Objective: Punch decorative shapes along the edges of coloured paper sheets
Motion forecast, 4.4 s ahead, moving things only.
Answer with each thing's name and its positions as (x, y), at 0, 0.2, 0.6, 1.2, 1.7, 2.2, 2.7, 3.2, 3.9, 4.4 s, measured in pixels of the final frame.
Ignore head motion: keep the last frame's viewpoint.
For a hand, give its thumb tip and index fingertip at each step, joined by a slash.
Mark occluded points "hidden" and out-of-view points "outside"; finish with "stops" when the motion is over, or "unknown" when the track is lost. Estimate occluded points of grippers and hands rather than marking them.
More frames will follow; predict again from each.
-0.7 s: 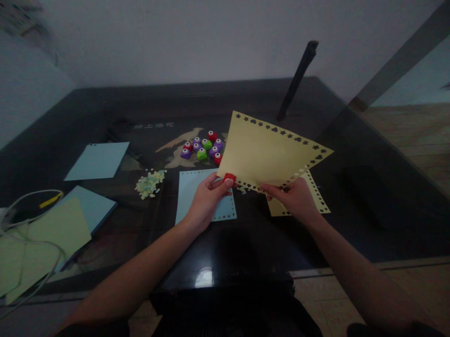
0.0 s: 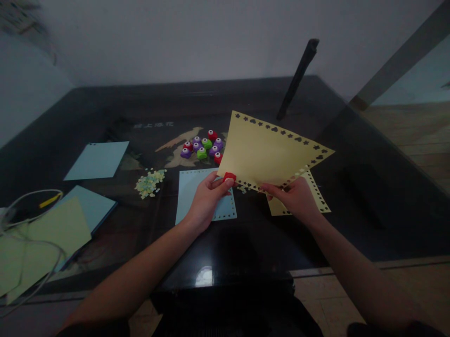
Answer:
yellow paper sheet with punched edges: (268, 154) (268, 153) (267, 153) (267, 154) (267, 156) (267, 158) (267, 154) (269, 154) (295, 178) (294, 180)
red craft punch: (230, 179) (230, 178) (229, 178) (229, 179) (229, 178) (229, 179) (229, 179) (230, 180) (245, 193) (247, 195)
left hand: (234, 179)/(232, 173) (234, 179)/(233, 173) (235, 179)/(233, 172) (234, 180)/(233, 174) (234, 179)/(233, 174) (234, 179)/(232, 173) (234, 180)/(233, 173) (236, 181)/(234, 174) (253, 197)/(251, 186) (255, 198)/(251, 190)
right hand: (263, 186)/(267, 195) (262, 186)/(266, 196) (261, 186)/(267, 195) (261, 187)/(266, 196) (261, 187)/(268, 197) (262, 187)/(267, 197) (261, 188)/(266, 198) (263, 191)/(267, 198) (281, 212)/(278, 211) (280, 214)/(279, 215)

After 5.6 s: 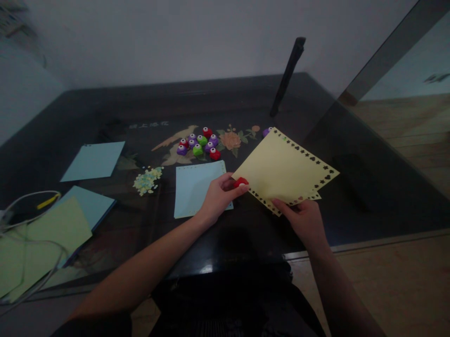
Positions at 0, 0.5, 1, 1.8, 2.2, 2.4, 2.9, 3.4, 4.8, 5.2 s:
yellow paper sheet with punched edges: (283, 171) (283, 172) (285, 171) (279, 169) (264, 181) (268, 183) (272, 186) (272, 187) (272, 186) (273, 183)
left hand: (250, 186)/(246, 180) (250, 188)/(246, 180) (250, 189)/(245, 181) (249, 189)/(245, 181) (251, 195)/(245, 189) (250, 196)/(245, 189) (250, 197)/(246, 191) (249, 194)/(244, 189) stops
right hand: (273, 201)/(271, 201) (272, 202)/(270, 201) (272, 202)/(271, 199) (296, 192)/(311, 173) (273, 157)/(270, 141) (273, 162)/(268, 152) (273, 169)/(268, 162) (273, 165)/(272, 163) (272, 164)/(270, 162) (275, 162)/(275, 161)

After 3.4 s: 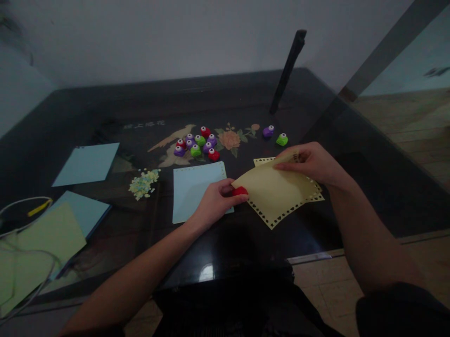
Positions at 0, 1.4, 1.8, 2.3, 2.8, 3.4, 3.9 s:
yellow paper sheet with punched edges: (274, 189) (275, 188) (275, 185) (278, 179) (284, 182) (291, 196) (288, 195)
red craft punch: (240, 193) (241, 192) (240, 192) (236, 186) (231, 177) (250, 149) (261, 135)
left hand: (251, 197)/(245, 191) (251, 198)/(244, 191) (250, 198)/(244, 189) (246, 192)/(240, 181) (238, 178)/(234, 170) (260, 152)/(257, 145) (265, 141)/(264, 138)
right hand: (276, 167)/(274, 164) (274, 166)/(272, 163) (277, 163)/(277, 162) (284, 159)/(283, 155) (294, 160)/(286, 157) (294, 169)/(290, 171) (288, 168)/(286, 172)

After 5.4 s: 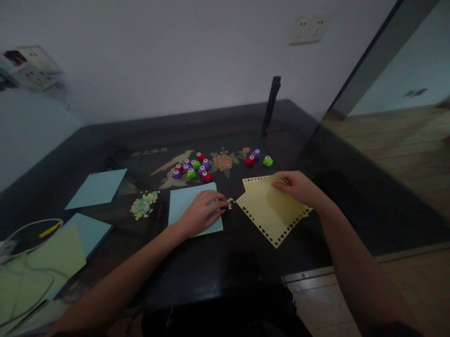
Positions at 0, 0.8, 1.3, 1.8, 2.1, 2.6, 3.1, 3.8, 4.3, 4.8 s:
yellow paper sheet with punched edges: (274, 208) (259, 195) (260, 185) (274, 194) (273, 197) stops
left hand: (222, 211)/(230, 205) (233, 194)/(233, 193) (233, 194)/(231, 184) (257, 211)/(258, 207) (254, 215)/(258, 208) (255, 217)/(258, 212) (257, 222)/(260, 213) (257, 226)/(264, 214) (256, 224)/(263, 216) (256, 224)/(262, 218)
right hand: (273, 184)/(271, 186) (278, 183)/(275, 181) (281, 169)/(282, 165) (283, 169)/(281, 165) (281, 173)/(279, 171) (280, 174)/(278, 171) (281, 174)/(280, 172) (277, 175)/(274, 173) stops

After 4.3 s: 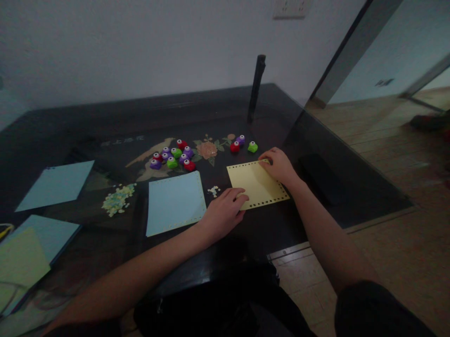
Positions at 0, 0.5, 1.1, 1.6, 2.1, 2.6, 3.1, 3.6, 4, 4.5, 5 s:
blue paper sheet with punched edges: (176, 202) (176, 202) (176, 202) (176, 202) (176, 202) (176, 202) (176, 201) (174, 200) (162, 188) (166, 180) (174, 183)
left hand: (241, 210)/(248, 202) (241, 210)/(247, 204) (241, 210)/(246, 205) (229, 203)/(235, 200) (155, 185)/(160, 180) (165, 193)/(162, 178) (164, 195)/(161, 182) (154, 187)/(154, 183) (142, 177)/(138, 174) (154, 184)/(159, 190) (170, 203)/(162, 216)
right hand: (261, 162)/(258, 161) (260, 162)/(258, 161) (261, 162)/(259, 161) (266, 158)/(263, 158) (242, 160)/(239, 162) (194, 188)/(194, 173) (195, 188)/(193, 172) (195, 187)/(191, 169) (190, 178)/(192, 172) (198, 182)/(202, 183) (203, 180)/(208, 183)

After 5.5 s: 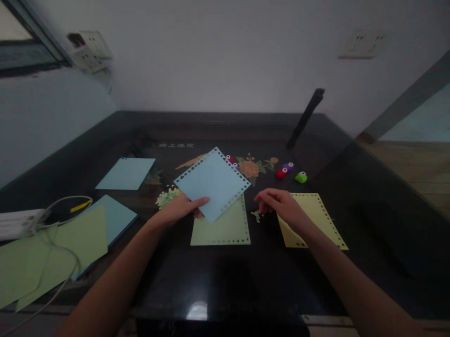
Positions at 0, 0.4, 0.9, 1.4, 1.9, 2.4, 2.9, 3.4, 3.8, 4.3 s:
blue paper sheet with punched edges: (212, 183) (192, 171) (197, 173) (206, 176) (233, 183) (232, 184) (236, 185) (235, 193) stops
purple craft punch: (235, 168) (235, 168) (237, 166) (247, 169) (271, 207) (266, 213) (263, 215) (261, 217) stops
left hand: (210, 199)/(201, 211) (199, 188)/(194, 190) (202, 189)/(199, 189) (210, 197)/(206, 193) (246, 208)/(245, 216) (241, 212)/(241, 226) (242, 215)/(243, 224) (244, 219)/(241, 235) (244, 220)/(241, 235) (244, 218)/(242, 230)
right hand: (259, 194)/(256, 202) (252, 189)/(251, 194) (233, 166)/(236, 167) (245, 168)/(245, 167) (270, 211)/(268, 199) (264, 216)/(262, 207) (259, 224)/(259, 211) (257, 226)/(258, 214) (256, 226)/(256, 216) (255, 229)/(256, 217)

